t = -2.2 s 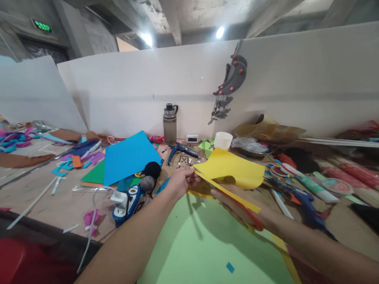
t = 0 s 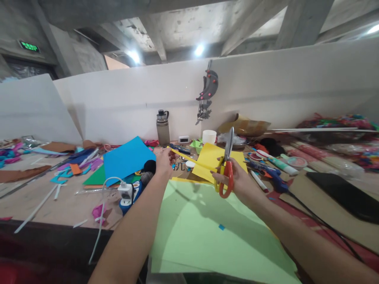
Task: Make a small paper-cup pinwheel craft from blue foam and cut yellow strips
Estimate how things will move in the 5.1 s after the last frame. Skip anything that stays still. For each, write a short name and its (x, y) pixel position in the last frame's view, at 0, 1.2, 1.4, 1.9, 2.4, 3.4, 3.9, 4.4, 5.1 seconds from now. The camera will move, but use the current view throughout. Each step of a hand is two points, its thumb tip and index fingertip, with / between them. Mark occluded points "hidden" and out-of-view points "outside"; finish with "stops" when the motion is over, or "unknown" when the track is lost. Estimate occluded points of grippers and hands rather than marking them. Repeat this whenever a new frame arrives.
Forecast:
red and yellow handled scissors: (227, 166) (213, 158) (209, 164) (210, 172) stops
narrow yellow strip: (193, 161) (180, 146) (176, 144) (171, 141) stops
left hand: (172, 147)/(171, 149) (191, 150)/(189, 153) (187, 148)/(184, 152) (183, 146)/(179, 149) stops
right hand: (213, 173)/(218, 160) (206, 165)/(207, 154) (203, 167)/(203, 161) (200, 171)/(205, 175) (199, 173)/(208, 179) stops

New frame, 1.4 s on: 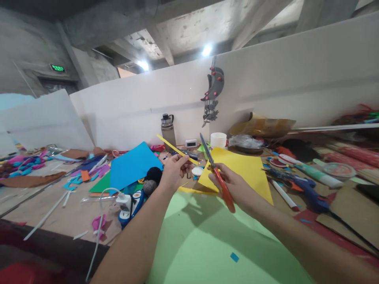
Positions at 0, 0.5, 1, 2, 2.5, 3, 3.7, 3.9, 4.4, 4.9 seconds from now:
red and yellow handled scissors: (217, 174) (218, 183) (219, 186) stops
right hand: (209, 178)/(209, 169) (205, 183)/(212, 187) (204, 185)/(216, 192) (204, 186)/(216, 192) (203, 186)/(215, 193) (204, 188)/(216, 194) stops

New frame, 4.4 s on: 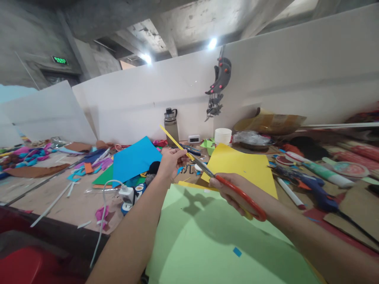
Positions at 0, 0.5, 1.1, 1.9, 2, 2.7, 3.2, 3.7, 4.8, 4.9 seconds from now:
red and yellow handled scissors: (223, 181) (223, 181) (222, 182) (222, 183) (222, 183) (221, 183) (222, 181) (244, 153) (230, 174) (217, 189)
narrow yellow strip: (177, 144) (177, 143) (178, 144) (179, 145) (179, 145) (179, 146) (180, 145) (218, 169) (183, 149) (169, 143)
left hand: (188, 150)/(183, 153) (188, 150)/(184, 153) (189, 149)/(185, 154) (189, 150)/(185, 154) (190, 150)/(185, 154) (190, 150)/(185, 154) (190, 150)/(186, 154) (223, 184)/(215, 183) (181, 144)/(183, 145) (169, 140)/(171, 139)
right hand: (207, 181)/(221, 191) (205, 182)/(220, 191) (206, 183)/(217, 189) (205, 183)/(216, 190) (205, 184)/(215, 190) (204, 182)/(215, 191) (207, 176)/(216, 185) (224, 157)/(231, 151) (218, 170)/(220, 166) (213, 188)/(211, 181)

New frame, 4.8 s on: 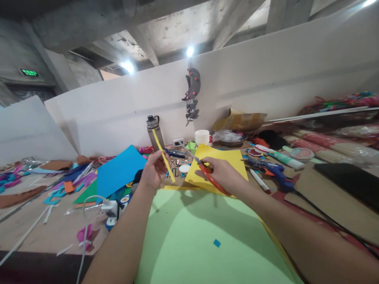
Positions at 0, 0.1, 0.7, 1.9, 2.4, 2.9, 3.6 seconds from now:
red and yellow handled scissors: (207, 174) (198, 189) (204, 166) (201, 175) (201, 176) (197, 184) (198, 176)
narrow yellow strip: (164, 156) (150, 152) (166, 155) (188, 164) (187, 165) (182, 174) (183, 171)
left hand: (161, 151)/(164, 152) (149, 149)/(152, 148) (164, 152)/(166, 151) (196, 172)/(193, 170) (194, 168)/(189, 168) (172, 158)/(169, 159) (183, 162)/(181, 164)
right hand: (196, 172)/(199, 168) (194, 189)/(193, 182) (195, 168)/(196, 160) (191, 176)/(194, 164) (191, 177)/(193, 166) (189, 185)/(188, 174) (189, 177)/(192, 171)

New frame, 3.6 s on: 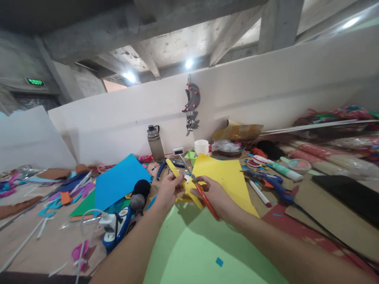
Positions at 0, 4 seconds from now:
red and yellow handled scissors: (199, 188) (199, 212)
narrow yellow strip: (184, 182) (170, 171)
left hand: (184, 174)/(182, 175) (175, 169)/(173, 169)

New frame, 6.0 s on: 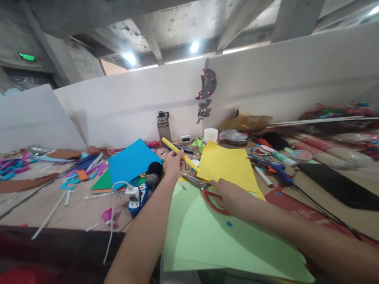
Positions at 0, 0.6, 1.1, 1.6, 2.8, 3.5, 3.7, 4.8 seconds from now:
red and yellow handled scissors: (207, 192) (206, 153) (208, 165) (213, 161) (213, 161) (209, 173) (209, 172) (211, 176)
narrow yellow strip: (181, 155) (180, 157) (188, 156) (202, 168) (180, 151) (167, 146) stops
left hand: (184, 149)/(181, 153) (184, 150)/(181, 155) (194, 152)/(190, 155) (198, 157)/(197, 159) (182, 147)/(177, 146) (177, 148)/(173, 149) (176, 148)/(172, 149) (181, 148)/(176, 149)
right hand: (216, 196)/(213, 190) (200, 160)/(202, 148) (199, 168)/(202, 161) (201, 165)/(206, 159) (202, 162)/(203, 155) (197, 173)/(199, 173) (197, 172)/(202, 175) (196, 172)/(203, 178)

